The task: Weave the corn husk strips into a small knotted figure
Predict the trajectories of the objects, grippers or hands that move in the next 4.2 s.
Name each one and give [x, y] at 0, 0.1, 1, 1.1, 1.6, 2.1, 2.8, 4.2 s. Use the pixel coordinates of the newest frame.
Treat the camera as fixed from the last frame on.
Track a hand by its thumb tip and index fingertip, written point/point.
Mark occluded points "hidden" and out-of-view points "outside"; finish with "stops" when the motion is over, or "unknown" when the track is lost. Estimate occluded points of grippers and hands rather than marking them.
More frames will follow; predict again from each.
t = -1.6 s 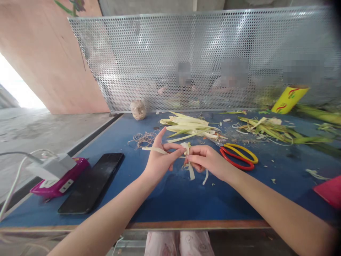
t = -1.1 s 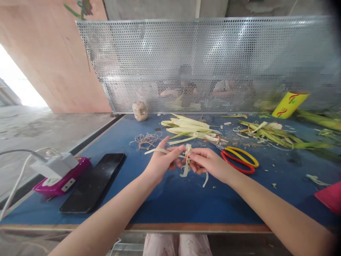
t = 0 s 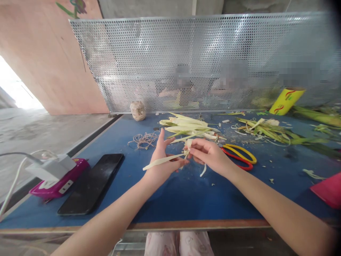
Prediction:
left hand: [190, 161]/[162, 126] [191, 159]/[173, 130] [185, 149]/[178, 138] [185, 150]/[181, 140] [186, 149]/[179, 138] [188, 150]/[177, 137] [187, 152]/[175, 139] [185, 151]/[177, 139]
right hand: [187, 150]/[185, 151] [188, 148]/[186, 149] [189, 158]/[183, 153] [187, 156]/[186, 157] [186, 161]/[185, 158] [189, 157]/[190, 160] [188, 159]/[189, 160] [187, 164]/[190, 160]

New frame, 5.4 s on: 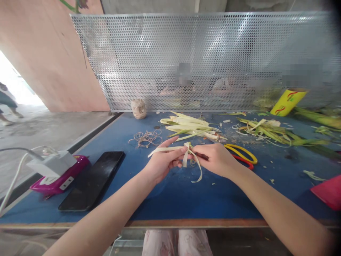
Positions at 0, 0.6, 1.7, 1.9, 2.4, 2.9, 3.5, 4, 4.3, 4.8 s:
left hand: [188, 150]/[177, 136] [186, 148]/[177, 137] [188, 152]/[179, 134] [187, 154]/[179, 135] [184, 154]/[179, 135] [189, 152]/[181, 136] [188, 154]/[179, 136] [191, 159]/[180, 137] [190, 160]/[181, 137] [193, 156]/[181, 137]
right hand: [191, 157]/[199, 163] [197, 155]/[187, 152] [189, 149]/[190, 149] [188, 150]/[190, 150] [188, 147]/[193, 149] [187, 151]/[190, 150] [190, 154]/[189, 156] [189, 154]/[190, 156] [190, 151]/[193, 151] [190, 150]/[192, 152]

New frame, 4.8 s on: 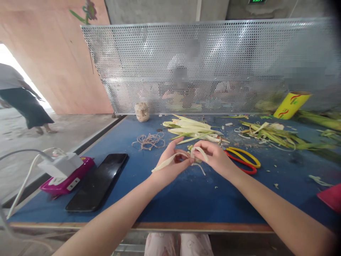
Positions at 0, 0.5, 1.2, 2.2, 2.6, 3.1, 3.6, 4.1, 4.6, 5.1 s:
knotted corn husk strip figure: [194, 156] [192, 157] [193, 163] [195, 167] [195, 172] [197, 168] [195, 164] [194, 163] [192, 164] [192, 161]
left hand: [196, 159]/[184, 139] [193, 157]/[183, 141] [198, 168]/[185, 149] [197, 161]/[196, 162] [199, 172]/[183, 145] [200, 166]/[188, 146] [198, 161]/[190, 148] [197, 159]/[189, 147] [195, 160]/[192, 148] [194, 155]/[188, 145]
right hand: [193, 153]/[194, 155] [194, 161]/[202, 164] [193, 167]/[194, 169] [192, 159]/[193, 157] [189, 165]/[191, 166] [200, 161]/[184, 150] [196, 162]/[183, 149] [195, 160]/[187, 150] [194, 162]/[185, 154] [196, 160]/[186, 153]

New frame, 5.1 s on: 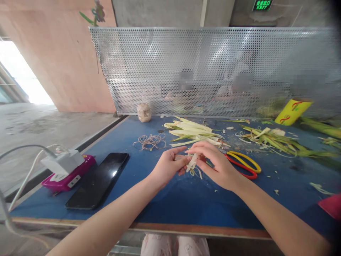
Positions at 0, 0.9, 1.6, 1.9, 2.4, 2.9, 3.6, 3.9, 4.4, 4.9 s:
knotted corn husk strip figure: [192, 163] [190, 153] [182, 146] [189, 150] [191, 150] [191, 154] [193, 154] [194, 157] [192, 157] [196, 157]
left hand: [195, 157]/[189, 147] [190, 150]/[185, 141] [178, 142]/[172, 133] [187, 148]/[180, 137] [186, 149]/[179, 135] [192, 153]/[186, 140] [196, 157]/[184, 138] [196, 161]/[186, 138] [195, 161]/[177, 128] [200, 168]/[177, 131]
right hand: [197, 162]/[188, 155] [193, 166]/[199, 171] [199, 169]/[207, 180] [193, 159]/[193, 163] [199, 157]/[201, 165] [197, 158]/[196, 161] [201, 155]/[197, 153] [197, 163]/[191, 153] [192, 163]/[192, 163] [195, 157]/[196, 161]

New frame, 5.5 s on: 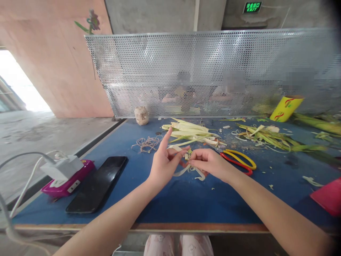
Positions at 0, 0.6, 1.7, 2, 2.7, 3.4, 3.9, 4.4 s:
left hand: [187, 153]/[169, 129] [190, 159]/[178, 133] [188, 163]/[178, 135] [191, 168]/[182, 137] [183, 157]/[179, 135] [190, 158]/[177, 134] [195, 159]/[183, 140] [198, 163]/[185, 140]
right hand: [187, 162]/[191, 167] [190, 157]/[192, 159] [188, 159]/[192, 159] [189, 157]/[192, 159] [190, 157]/[193, 158] [190, 153]/[189, 156] [190, 155]/[190, 157] [191, 150]/[190, 152]

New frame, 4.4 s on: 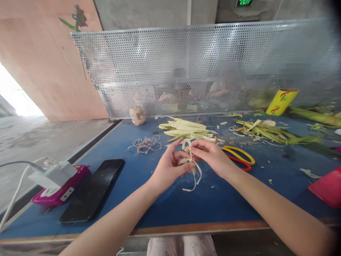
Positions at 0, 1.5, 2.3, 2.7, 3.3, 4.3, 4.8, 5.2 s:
knotted corn husk strip figure: [189, 155] [185, 153] [188, 156] [187, 155] [185, 154] [187, 155] [183, 157] [182, 157]
left hand: [197, 163]/[183, 139] [183, 150]/[174, 138] [190, 158]/[173, 134] [188, 157]/[170, 133] [183, 150]/[168, 136] [172, 147]/[152, 140] [186, 155]/[169, 138] [184, 152]/[171, 138]
right hand: [188, 150]/[188, 152] [188, 158]/[191, 158] [188, 161]/[191, 164] [188, 164]/[190, 166] [186, 160]/[185, 149] [187, 159]/[188, 165] [183, 162]/[183, 168] [182, 160]/[182, 170]

